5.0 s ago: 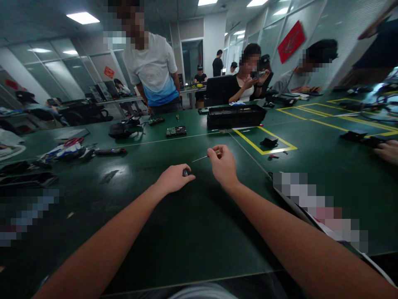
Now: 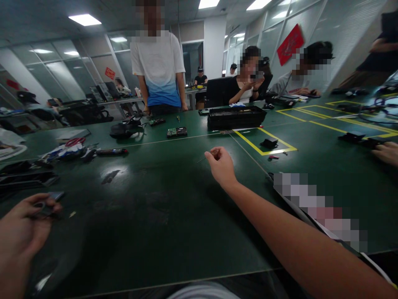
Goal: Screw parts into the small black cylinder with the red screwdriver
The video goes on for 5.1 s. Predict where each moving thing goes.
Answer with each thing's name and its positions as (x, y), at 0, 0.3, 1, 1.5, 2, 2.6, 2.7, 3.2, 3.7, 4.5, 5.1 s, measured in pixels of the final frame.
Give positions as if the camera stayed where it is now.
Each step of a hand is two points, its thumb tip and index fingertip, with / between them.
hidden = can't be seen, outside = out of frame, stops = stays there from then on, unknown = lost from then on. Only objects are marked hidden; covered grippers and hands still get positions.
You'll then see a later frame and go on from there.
red screwdriver: (207, 159) (208, 159) (204, 159) (203, 159) (200, 162) (201, 161) (201, 160) (199, 163) (201, 163) stops
small black cylinder: hidden (147, 171) (186, 169) stops
right hand: (206, 152)/(210, 153) (206, 152)/(207, 152) (207, 152)/(205, 155) (204, 153)/(203, 156) (199, 158)/(206, 164) (198, 159)/(206, 166) (198, 160)/(206, 166) (199, 161)/(200, 161) (201, 161)/(200, 162) (207, 155)/(203, 153) (206, 155)/(202, 154)

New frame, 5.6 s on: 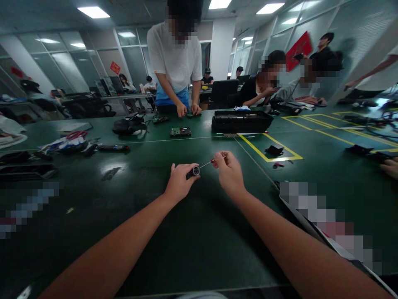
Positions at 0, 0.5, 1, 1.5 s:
red screwdriver: (211, 161) (218, 160) (221, 154) (221, 154)
small black cylinder: (193, 172) (191, 170) (195, 168) (210, 181)
small round metal insert: (196, 171) (213, 183) (213, 183) hidden
left hand: (196, 174)/(199, 165) (196, 174)/(196, 166) (200, 173)/(200, 162) (213, 186)/(213, 180)
right hand: (218, 154)/(215, 157) (227, 151)/(222, 156) (230, 149)/(225, 151) (230, 149)/(225, 150)

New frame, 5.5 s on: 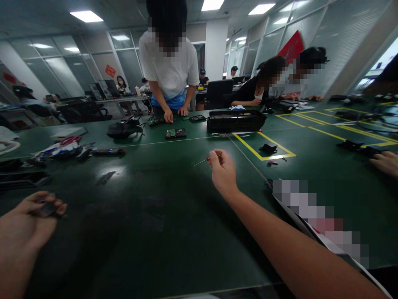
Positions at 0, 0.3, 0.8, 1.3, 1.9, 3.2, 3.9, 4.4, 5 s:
red screwdriver: (207, 159) (207, 158) (204, 162) (200, 166) (198, 168) (200, 165) (205, 163) (201, 166) (202, 169)
small black cylinder: (47, 209) (127, 175) (182, 175) (184, 177) stops
left hand: (54, 202)/(55, 194) (128, 171)/(131, 164) (189, 181)/(189, 168) (189, 181)/(190, 169) (188, 179)/(188, 167) (187, 179)/(189, 167) stops
right hand: (211, 152)/(208, 155) (207, 154)/(205, 151) (205, 154)/(204, 158) (202, 160)/(199, 163) (197, 161)/(198, 166) (204, 160)/(202, 159) (211, 154)/(207, 158) (204, 160)/(202, 162) (205, 157)/(199, 162)

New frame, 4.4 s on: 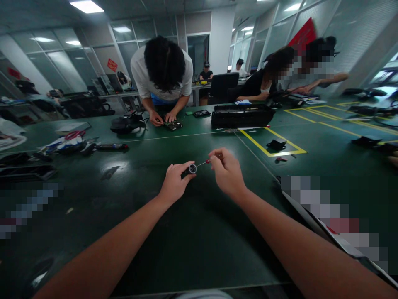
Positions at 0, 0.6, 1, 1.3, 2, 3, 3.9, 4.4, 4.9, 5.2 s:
red screwdriver: (208, 161) (208, 164) (211, 158) (216, 157) (207, 161) (209, 162) (210, 159) (206, 162) stops
right hand: (211, 155)/(208, 157) (212, 152)/(205, 157) (216, 149)/(215, 153) (224, 146)/(220, 151) (208, 152)/(211, 159) (214, 153)/(209, 147) (213, 149)/(212, 156) (208, 156)/(206, 158) (213, 153)/(206, 153) (212, 151)/(206, 154)

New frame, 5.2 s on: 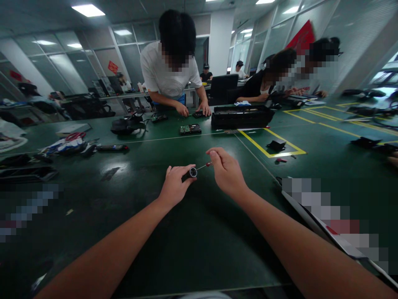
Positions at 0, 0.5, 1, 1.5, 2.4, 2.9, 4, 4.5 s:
red screwdriver: (208, 164) (208, 164) (219, 159) (210, 159) (206, 165) (206, 166) (204, 162) (211, 159)
right hand: (212, 152)/(205, 155) (213, 154)/(210, 155) (227, 146)/(220, 155) (214, 150)/(211, 155) (209, 156)/(203, 155) (210, 156)/(204, 151) (208, 155)/(209, 157) (218, 149)/(214, 154)

